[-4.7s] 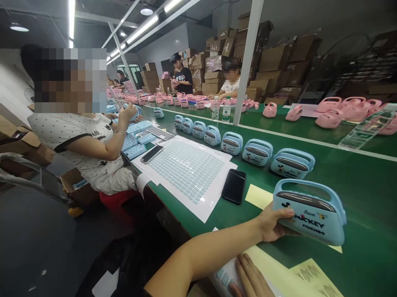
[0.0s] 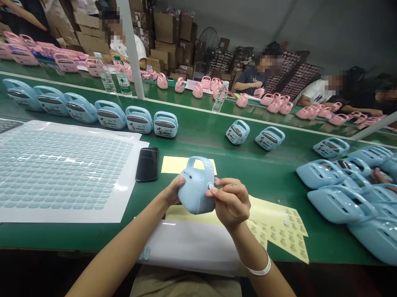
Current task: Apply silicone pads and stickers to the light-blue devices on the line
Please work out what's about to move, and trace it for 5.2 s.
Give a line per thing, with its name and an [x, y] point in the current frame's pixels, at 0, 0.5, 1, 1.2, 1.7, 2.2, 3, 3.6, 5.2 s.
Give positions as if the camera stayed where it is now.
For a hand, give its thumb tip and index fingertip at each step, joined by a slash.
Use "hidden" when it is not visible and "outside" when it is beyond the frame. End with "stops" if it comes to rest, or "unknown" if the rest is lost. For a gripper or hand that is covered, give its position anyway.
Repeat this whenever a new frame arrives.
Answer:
light-blue Mickey speaker: [197, 187] [194, 181] [183, 188] [172, 130] [166, 119] [170, 128] stops
light-blue Mickey speaker: [238, 133] [238, 133] [238, 133] [238, 133] [238, 133] [220, 119] [172, 152] [188, 173] [196, 173]
left hand: [185, 179]/[204, 176] [182, 174]/[198, 171] [179, 167]/[199, 176] [174, 159]/[183, 163] [191, 167]/[188, 165] [199, 172]/[195, 165] [156, 152]/[169, 147] [178, 166]/[190, 166] unknown
right hand: [211, 188]/[210, 193] [206, 211]/[205, 185] [200, 159]/[186, 158] [186, 122]/[188, 130] [177, 120]/[179, 118] [234, 126]/[235, 125] [147, 263]/[147, 252] [167, 242]/[161, 243] [214, 176]/[185, 186]

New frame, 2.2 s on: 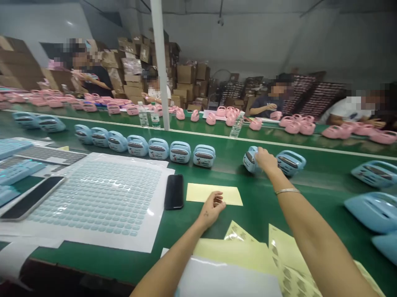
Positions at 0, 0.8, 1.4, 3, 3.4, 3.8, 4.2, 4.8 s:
light-blue Mickey speaker: [252, 160] [207, 187] [224, 206] [230, 208] [208, 194] [224, 206] [233, 226] [226, 222]
left hand: [228, 204]/[223, 195] [187, 182]/[199, 177] [206, 196]/[218, 196] unknown
right hand: [260, 155]/[260, 154] outside/[182, 293] [203, 285]/[197, 285] [246, 210]/[215, 219] outside [245, 238]/[245, 234] [243, 227]/[246, 228] [256, 241]/[241, 225]

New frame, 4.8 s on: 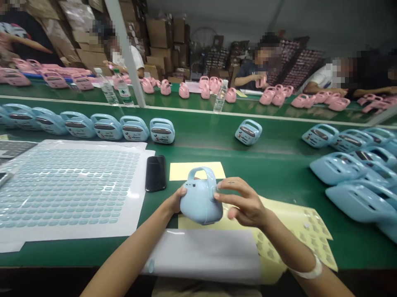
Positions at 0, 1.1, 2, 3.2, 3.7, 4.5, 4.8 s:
light-blue Mickey speaker: [162, 131] [145, 133] stops
light-blue Mickey speaker: [201, 198] [191, 178] [185, 175] [199, 166] stops
light-blue Mickey speaker: [248, 132] [248, 132] [239, 135] [217, 184] [207, 190] [213, 189] [215, 194]
left hand: [186, 190]/[206, 187] [169, 176]/[196, 173] [169, 167]/[185, 165] [206, 205]/[204, 169] [194, 191]/[206, 186] [206, 193]/[213, 182] [208, 196]/[215, 186]
right hand: [230, 212]/[216, 198] [154, 125]/[151, 121] [238, 126]/[241, 123] [174, 259]/[163, 258] [212, 259]/[211, 257] [238, 194]/[235, 196] [240, 197]/[240, 202]

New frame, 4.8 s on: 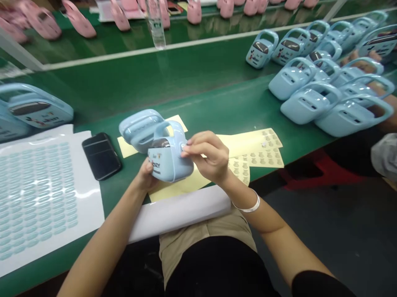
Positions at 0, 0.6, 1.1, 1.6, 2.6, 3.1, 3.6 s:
light-blue Mickey speaker: [170, 155] [168, 158] [171, 155] [202, 135] [209, 138] stops
white backing sheet with blue silicone pads: [180, 213] [180, 213] [180, 213] [180, 213] [180, 213] [137, 234] [193, 243]
left hand: [152, 163]/[168, 147] [154, 167]/[167, 151] [156, 166]/[170, 150] [148, 147]/[178, 144] [177, 168]/[187, 155] [185, 260]/[196, 220] outside
right hand: [183, 150]/[184, 155] [187, 155]/[185, 159] [195, 161]/[185, 145] [187, 133]/[197, 124] unknown

